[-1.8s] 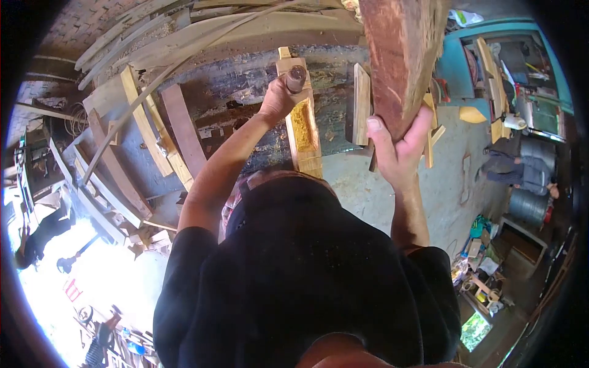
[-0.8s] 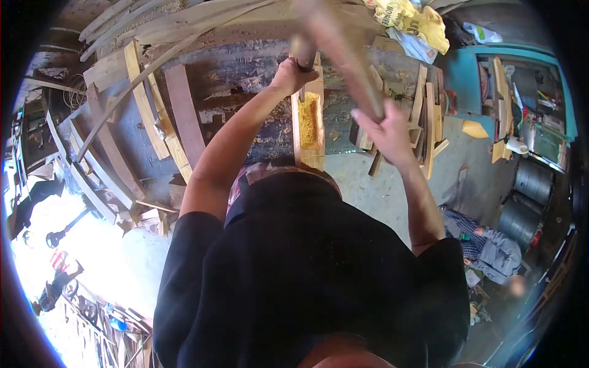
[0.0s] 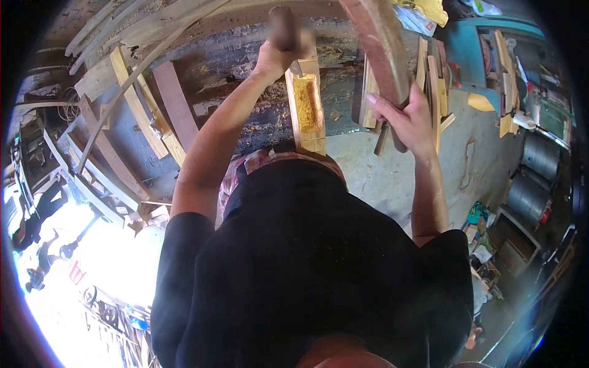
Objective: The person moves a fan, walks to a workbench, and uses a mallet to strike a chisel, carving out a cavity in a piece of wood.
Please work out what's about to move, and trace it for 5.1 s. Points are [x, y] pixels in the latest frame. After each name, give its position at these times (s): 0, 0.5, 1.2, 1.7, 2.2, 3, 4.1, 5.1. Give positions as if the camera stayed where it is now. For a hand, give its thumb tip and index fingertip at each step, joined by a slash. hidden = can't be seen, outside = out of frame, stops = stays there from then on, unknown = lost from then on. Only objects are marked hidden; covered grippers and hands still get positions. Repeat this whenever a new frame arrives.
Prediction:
wooden-handled chisel: [288, 46] [289, 47] [291, 54] [290, 57] [290, 52] [306, 50] [296, 49] [294, 56]
wooden club mallet: [386, 57] [369, 47] [398, 48] [356, 39] [359, 43] [378, 29] [395, 19] [393, 8]
left hand: [305, 52]/[294, 42] [306, 56]/[295, 42] [308, 62]/[300, 50] [304, 65]/[299, 52] [305, 58]/[296, 49] [316, 63]/[312, 47] [309, 61]/[303, 49] [310, 67]/[304, 56]
right hand: [372, 96]/[386, 77] [364, 90]/[380, 74] [382, 85]/[399, 66] [373, 96]/[389, 81] [367, 102]/[384, 83] [377, 94]/[396, 83] [399, 83]/[415, 67] [411, 86]/[426, 66]

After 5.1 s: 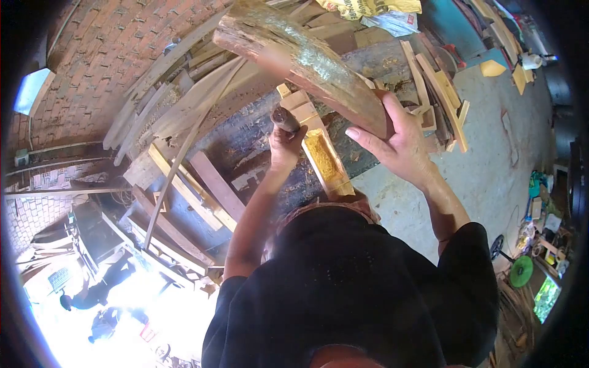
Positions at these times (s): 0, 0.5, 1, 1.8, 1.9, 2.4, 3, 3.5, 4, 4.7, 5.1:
wooden-handled chisel: [289, 125] [285, 120] [284, 118] [281, 117] [284, 117] [278, 116] [288, 115] [287, 111] [282, 114] [292, 111] [295, 107]
wooden club mallet: [308, 72] [334, 108] [308, 109] [319, 105] [318, 88] [311, 85] [347, 74] [319, 96] [346, 98] [331, 68] [348, 91]
left hand: [305, 129]/[296, 122] [299, 124]/[288, 117] [296, 119]/[285, 107] [294, 119]/[283, 111] [296, 120]/[287, 111] [292, 120]/[282, 109] [304, 119]/[293, 111] [302, 114]/[289, 102] [295, 114]/[284, 106] [305, 116]/[295, 103] [308, 110]/[298, 99]
right hand: [352, 132]/[366, 100] [360, 151]/[374, 131] [342, 147]/[355, 121] [345, 145]/[359, 125] [345, 143]/[359, 118] [344, 136]/[359, 108] [364, 130]/[378, 113] [349, 137]/[362, 114] [361, 137]/[374, 121] [360, 126]/[374, 101] [363, 128]/[377, 111]

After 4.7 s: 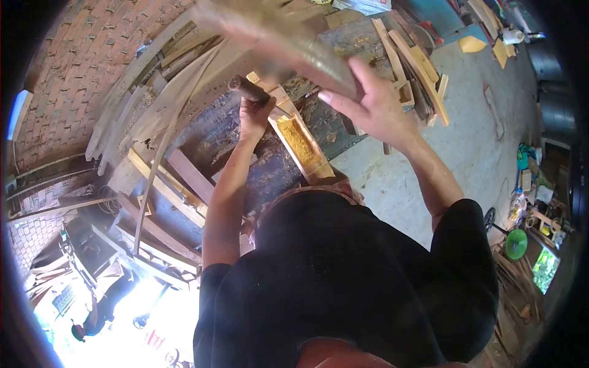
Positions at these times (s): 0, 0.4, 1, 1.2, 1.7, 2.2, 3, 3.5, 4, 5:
wooden-handled chisel: [260, 98] [263, 93] [261, 94] [261, 94] [270, 93] [272, 91] [265, 100] [265, 105] [267, 108] [262, 93]
wooden club mallet: [287, 46] [312, 69] [309, 73] [309, 51] [294, 49] [286, 72] [323, 41] [298, 48] [285, 58] [311, 33]
left hand: [275, 101]/[263, 89] [277, 94]/[265, 84] [275, 94]/[263, 85] [276, 96]/[262, 86] [286, 96]/[273, 83] [282, 87]/[266, 76] [283, 100]/[268, 87] [280, 108]/[268, 97] [283, 111]/[272, 101] [279, 95]/[263, 79]
right hand: [323, 102]/[337, 75] [331, 105]/[345, 87] [331, 114]/[344, 97] [336, 106]/[345, 80] [318, 103]/[335, 78] [317, 99]/[332, 79] [310, 97]/[329, 55] [319, 95]/[333, 69] [317, 103]/[331, 74] [300, 83]/[326, 66]

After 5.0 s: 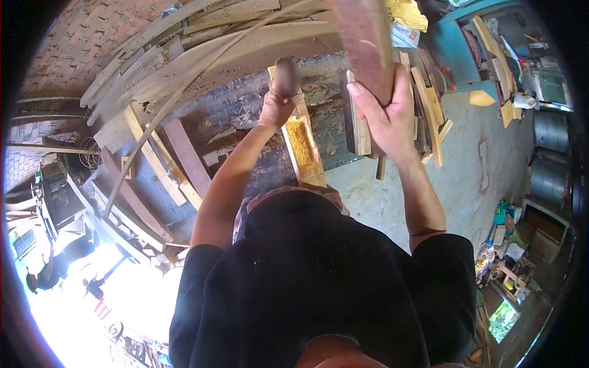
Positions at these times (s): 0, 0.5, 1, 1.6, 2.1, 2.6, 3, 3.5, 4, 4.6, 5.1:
wooden-handled chisel: [285, 88] [292, 88] [290, 89] [286, 97] [294, 98] [293, 89] [288, 89] [289, 89] [280, 94] stops
wooden club mallet: [368, 51] [341, 50] [314, 76] [361, 64] [385, 45] [319, 67] [357, 44] [316, 71] [347, 58] [336, 61] [334, 77]
left hand: [301, 95]/[290, 76] [304, 93]/[292, 74] [296, 94]/[284, 80] [296, 104]/[287, 86] [303, 109]/[297, 87] [300, 102]/[297, 85] [299, 96]/[290, 82] [298, 96]/[290, 82] [292, 105]/[284, 92] [289, 100]/[283, 89] [291, 99]/[283, 89]
right hand: [345, 92]/[367, 84] [338, 99]/[364, 86] [331, 114]/[352, 100] [348, 119]/[368, 99] [349, 131]/[373, 98] [341, 112]/[359, 94] [341, 98]/[358, 84] [336, 114]/[352, 98] [346, 116]/[362, 97] [343, 112]/[363, 101] [342, 114]/[358, 107]

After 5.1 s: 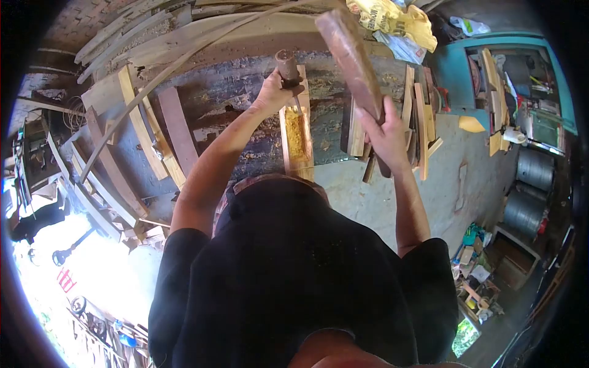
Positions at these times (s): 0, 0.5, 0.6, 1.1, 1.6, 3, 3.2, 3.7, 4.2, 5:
wooden-handled chisel: [291, 79] [301, 81] [304, 80] [299, 77] [309, 79] [301, 86] [305, 86] [291, 69] [291, 78] [279, 80]
wooden club mallet: [356, 75] [348, 80] [367, 66] [394, 62] [441, 64] [407, 69] [359, 64] [342, 71] [408, 69] [335, 74]
left hand: [301, 88]/[295, 76] [312, 92]/[306, 71] [312, 92]/[307, 71] [308, 89]/[298, 69] [319, 91]/[310, 69] [312, 96]/[302, 80] [313, 97]/[304, 80] [305, 77]/[293, 64] [302, 91]/[298, 79] [291, 84]/[285, 74]
right hand: [358, 112]/[372, 109] [356, 116]/[374, 102] [368, 107]/[385, 98] [378, 93]/[390, 91] [392, 101]/[407, 88] [398, 108]/[411, 100] [369, 112]/[387, 98] [354, 101]/[372, 93] [396, 101]/[403, 94] [346, 111]/[363, 102]

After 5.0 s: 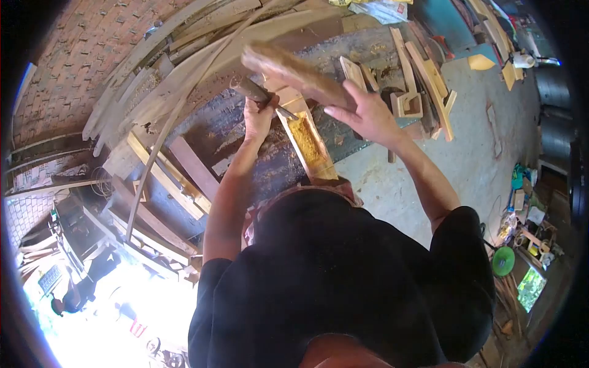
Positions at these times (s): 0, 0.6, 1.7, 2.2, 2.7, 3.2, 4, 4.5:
wooden club mallet: [304, 78] [286, 61] [276, 90] [285, 91] [268, 27] [270, 40] [311, 90] [273, 80]
left hand: [277, 98]/[267, 91] [281, 105]/[271, 94] [275, 101]/[264, 88] [275, 101]/[263, 90] [287, 111]/[278, 101] [282, 100]/[270, 88] [272, 109]/[264, 103] [279, 105]/[271, 94]
right hand: [329, 111]/[344, 93] [330, 122]/[348, 92] [309, 123]/[326, 96] [313, 124]/[331, 103] [323, 109]/[346, 76] [324, 113]/[340, 83] [333, 124]/[346, 106] [315, 128]/[331, 102]

